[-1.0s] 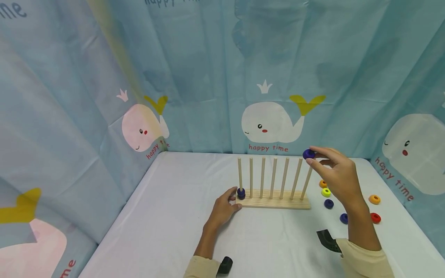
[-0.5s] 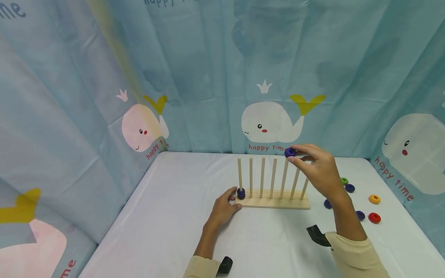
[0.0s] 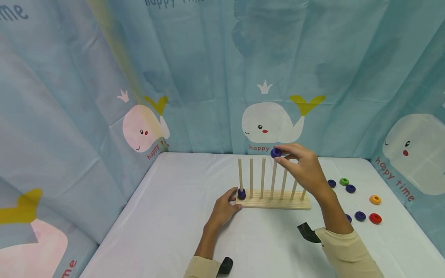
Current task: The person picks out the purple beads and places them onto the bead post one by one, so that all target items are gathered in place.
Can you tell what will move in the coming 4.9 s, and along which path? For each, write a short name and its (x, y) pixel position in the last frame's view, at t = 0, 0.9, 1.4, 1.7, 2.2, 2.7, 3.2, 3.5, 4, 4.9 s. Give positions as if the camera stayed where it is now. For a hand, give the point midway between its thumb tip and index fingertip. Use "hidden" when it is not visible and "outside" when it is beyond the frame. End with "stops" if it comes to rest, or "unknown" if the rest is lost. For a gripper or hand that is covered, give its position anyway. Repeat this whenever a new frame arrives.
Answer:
purple bead: (276, 153) (257, 154) (247, 156) (243, 157) (241, 157) (241, 189) stops
right hand: (273, 155) (253, 156) (243, 157) (240, 159) (237, 158) (238, 158) (245, 156) (253, 155) (272, 156) (305, 162)

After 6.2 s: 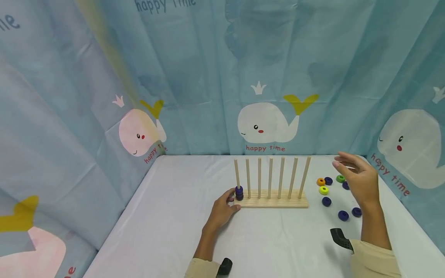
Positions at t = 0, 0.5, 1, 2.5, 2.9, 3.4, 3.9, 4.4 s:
purple bead: (346, 186) (346, 186) (346, 186) (344, 189) (342, 191) (341, 191) (338, 181) (332, 168)
right hand: (336, 158) (341, 164) (344, 172) (344, 186) (343, 189) (342, 191) (340, 180) (334, 166)

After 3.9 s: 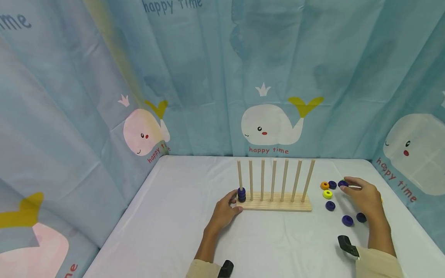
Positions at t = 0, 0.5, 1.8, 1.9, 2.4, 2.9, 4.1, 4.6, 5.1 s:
purple bead: (343, 185) (337, 171) (324, 161) (323, 161) (318, 160) (308, 157) (268, 156) (256, 159) (247, 161)
right hand: (344, 183) (338, 170) (323, 161) (323, 161) (317, 160) (307, 158) (263, 158) (251, 160) (243, 162)

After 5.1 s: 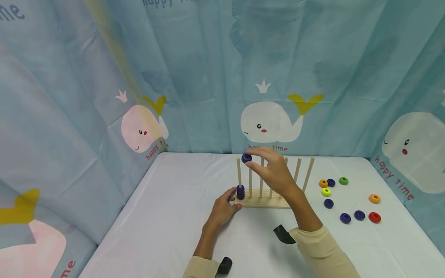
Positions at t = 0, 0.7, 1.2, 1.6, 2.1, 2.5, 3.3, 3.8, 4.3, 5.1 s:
purple bead: (246, 158) (240, 156) (239, 157) (240, 185) stops
right hand: (243, 159) (235, 158) (235, 157) (238, 156) (253, 156) (270, 157) (308, 158) (319, 158) (326, 158) (330, 165)

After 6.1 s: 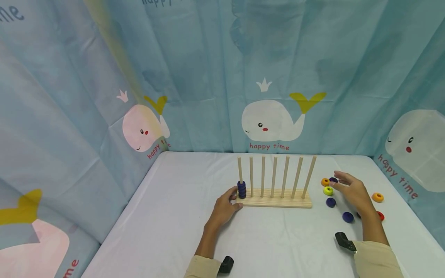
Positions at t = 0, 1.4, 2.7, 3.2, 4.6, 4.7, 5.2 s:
purple bead: (334, 181) (333, 185) (333, 168) (330, 162) (322, 148) (319, 147) (306, 144)
right hand: (332, 177) (333, 187) (334, 166) (330, 160) (322, 148) (320, 147) (306, 145)

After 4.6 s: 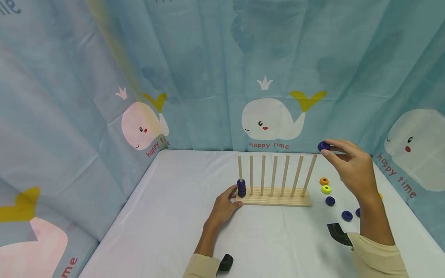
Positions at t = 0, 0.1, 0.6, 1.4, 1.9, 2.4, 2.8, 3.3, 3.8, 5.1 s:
purple bead: (324, 147) (321, 146) (308, 143) (279, 146) (266, 148) (256, 150) (250, 152) (244, 153) (241, 154) (241, 178)
right hand: (322, 147) (320, 146) (306, 144) (276, 148) (263, 149) (252, 151) (246, 152) (240, 154) (238, 154) (260, 153)

